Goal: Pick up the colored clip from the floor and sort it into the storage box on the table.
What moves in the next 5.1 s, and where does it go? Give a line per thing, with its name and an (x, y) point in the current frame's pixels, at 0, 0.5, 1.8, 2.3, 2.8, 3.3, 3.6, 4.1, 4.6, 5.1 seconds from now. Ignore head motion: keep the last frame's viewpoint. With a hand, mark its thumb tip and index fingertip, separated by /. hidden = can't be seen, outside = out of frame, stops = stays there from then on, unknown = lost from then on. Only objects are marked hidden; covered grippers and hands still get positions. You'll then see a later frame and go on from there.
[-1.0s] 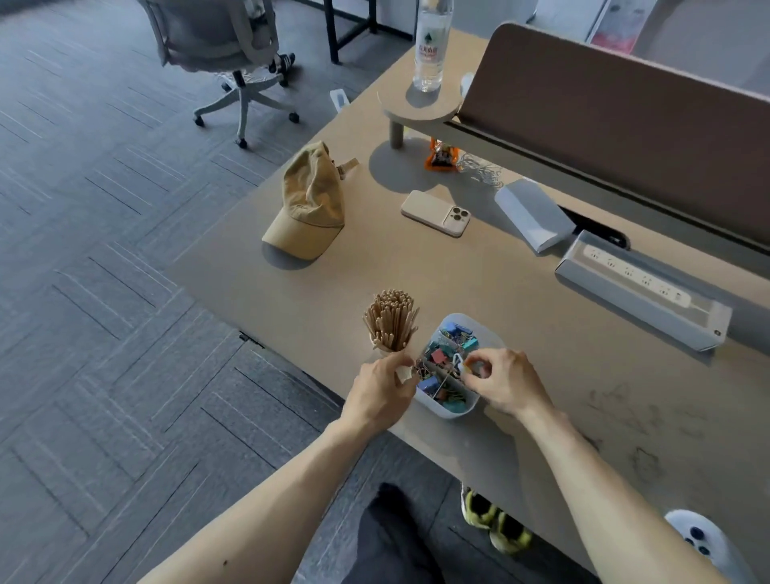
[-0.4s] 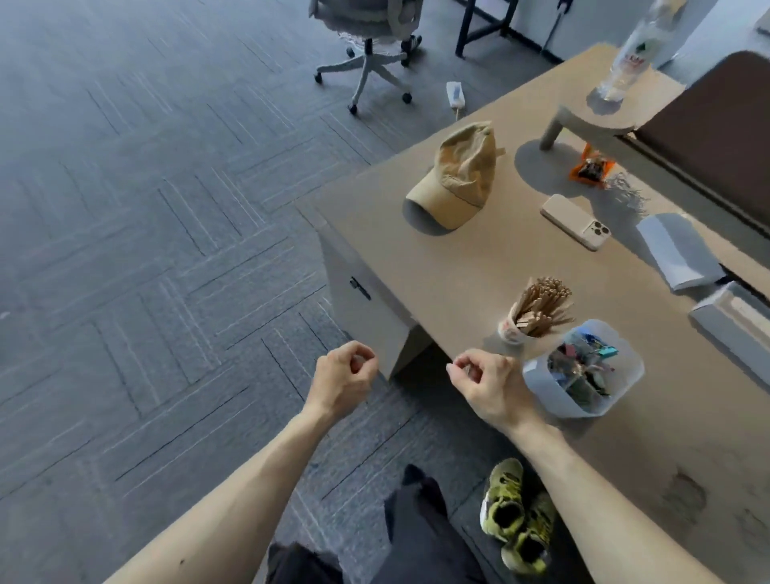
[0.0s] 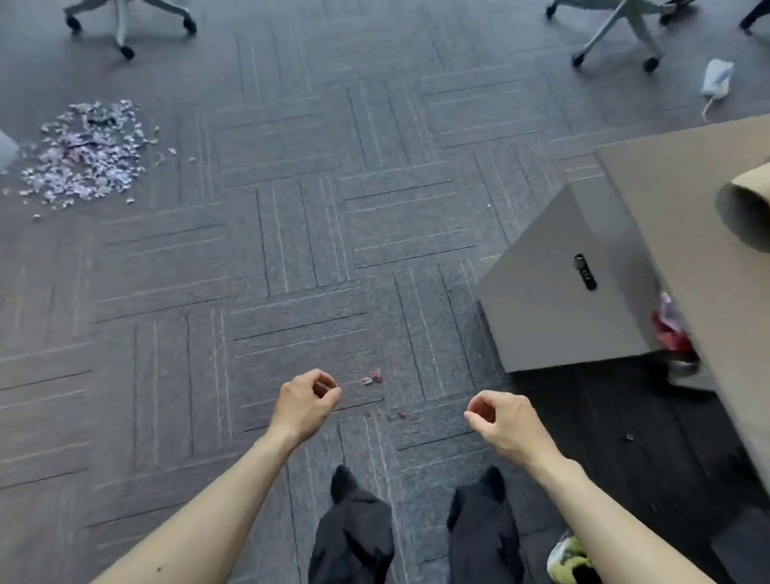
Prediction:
bunch of red and pink paper clips: (375, 377) (375, 377) (375, 377) (375, 377) (376, 375) (390, 376) (394, 374) (395, 374) (396, 373) (409, 367)
left hand: (340, 391)/(337, 393) (347, 431)/(343, 419) (376, 403)/(376, 405) (385, 388)/(382, 385) (384, 381)/(372, 370) (387, 373)/(384, 372) (377, 373)/(371, 364) (374, 379)/(372, 377) (396, 377)/(391, 372) (390, 409)/(389, 408)
right hand: (465, 415)/(469, 421) (400, 413)/(403, 412) (388, 425)/(386, 417) (382, 380)/(375, 381) (393, 374)/(390, 379) (391, 363)/(383, 371) (390, 365)/(388, 368) (392, 365)/(387, 370) (390, 363)/(387, 367) (404, 360)/(403, 364)

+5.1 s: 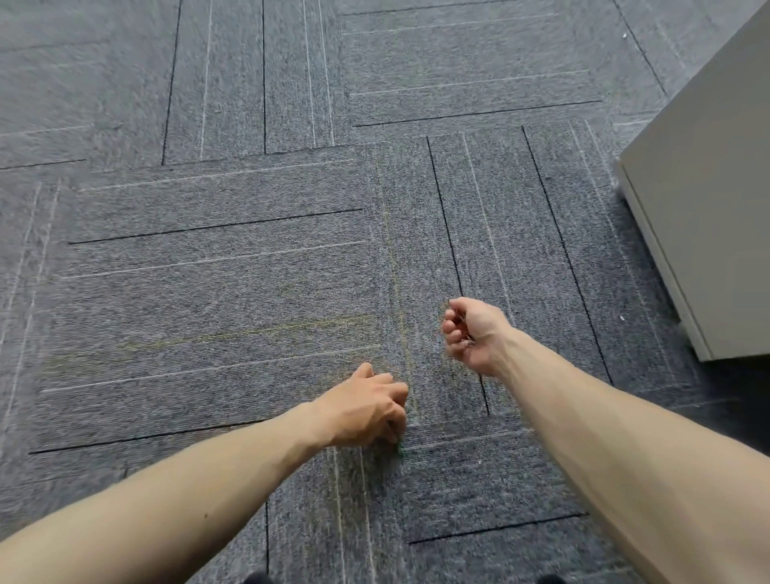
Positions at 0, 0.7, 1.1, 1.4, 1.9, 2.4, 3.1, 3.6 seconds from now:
bunch of red and pink paper clips: (462, 328) (487, 228) hidden hidden hidden hidden hidden hidden
left hand: (406, 431)/(403, 428) (447, 186)/(421, 170) unknown
right hand: (450, 310)/(448, 316) (474, 104)/(391, 124) unknown

